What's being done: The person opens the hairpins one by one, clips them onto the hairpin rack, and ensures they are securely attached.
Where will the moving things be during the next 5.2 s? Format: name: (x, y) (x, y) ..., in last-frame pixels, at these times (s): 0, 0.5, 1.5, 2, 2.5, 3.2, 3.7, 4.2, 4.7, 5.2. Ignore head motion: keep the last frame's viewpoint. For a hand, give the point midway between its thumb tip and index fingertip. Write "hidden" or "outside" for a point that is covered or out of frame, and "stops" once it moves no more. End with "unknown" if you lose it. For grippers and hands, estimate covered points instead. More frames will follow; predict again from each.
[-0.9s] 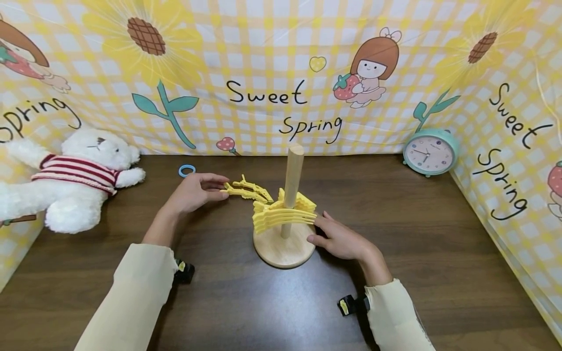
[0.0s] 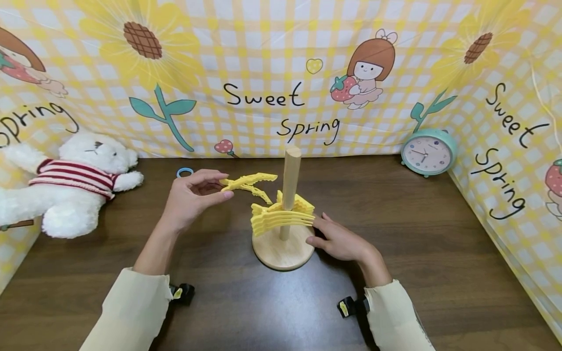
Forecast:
yellow hair clip: (249, 180) (255, 177) (275, 202) (278, 203) (280, 207) stops
left hand: (221, 185) (220, 186) (243, 205) (252, 206) (253, 210) (241, 195) (224, 173) (224, 173) (231, 176) (234, 181)

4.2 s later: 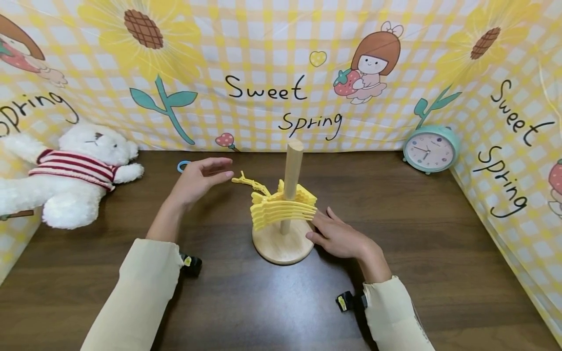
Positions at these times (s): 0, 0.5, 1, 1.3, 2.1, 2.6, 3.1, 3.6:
yellow hair clip: (254, 183) (254, 183) (254, 183) (253, 183) (258, 160) (255, 164) (256, 174) (269, 181)
left hand: (225, 167) (232, 170) (235, 175) (234, 176) (231, 160) (220, 170) (219, 185) (234, 194)

